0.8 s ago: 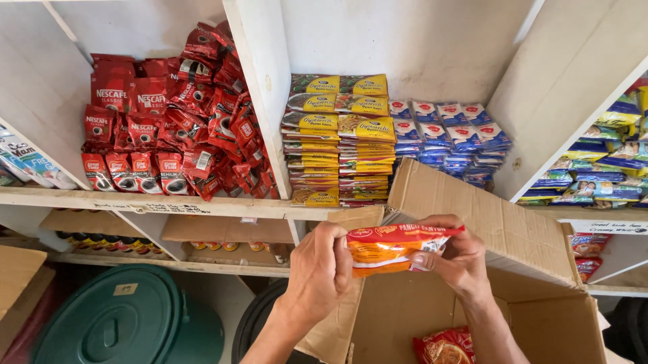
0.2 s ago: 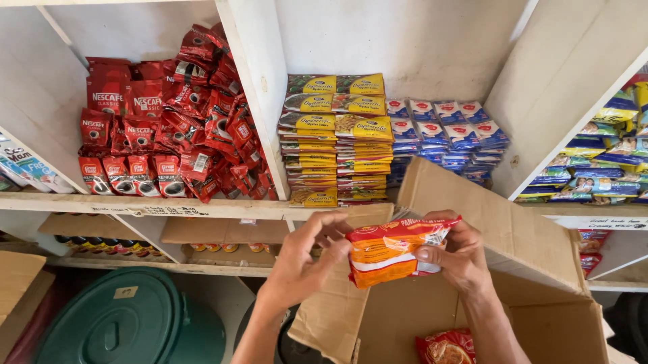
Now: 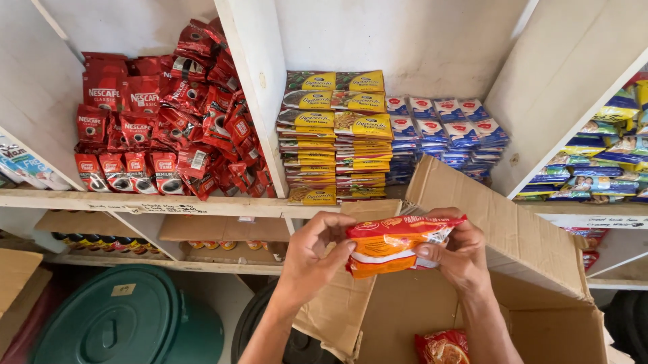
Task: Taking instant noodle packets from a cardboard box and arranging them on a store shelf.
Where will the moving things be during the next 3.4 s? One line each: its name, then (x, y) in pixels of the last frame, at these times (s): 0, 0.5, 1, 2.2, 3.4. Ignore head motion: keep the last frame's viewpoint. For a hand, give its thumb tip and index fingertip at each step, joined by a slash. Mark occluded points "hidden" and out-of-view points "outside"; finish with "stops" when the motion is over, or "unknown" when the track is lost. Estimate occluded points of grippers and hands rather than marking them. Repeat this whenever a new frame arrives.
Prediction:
orange and red instant noodle packet: (402, 244) (408, 236) (493, 199) (447, 188) (387, 221)
open cardboard box: (458, 296) (458, 296) (466, 311) (417, 308) (420, 302)
left hand: (354, 246)/(354, 224) (372, 258)/(340, 202) (373, 299)/(382, 239) (315, 314)/(314, 276) (341, 217)/(345, 211)
right hand: (421, 248)/(428, 219) (427, 237)/(433, 212) (512, 203)/(539, 180) (474, 179)/(488, 151) (415, 240)/(411, 197)

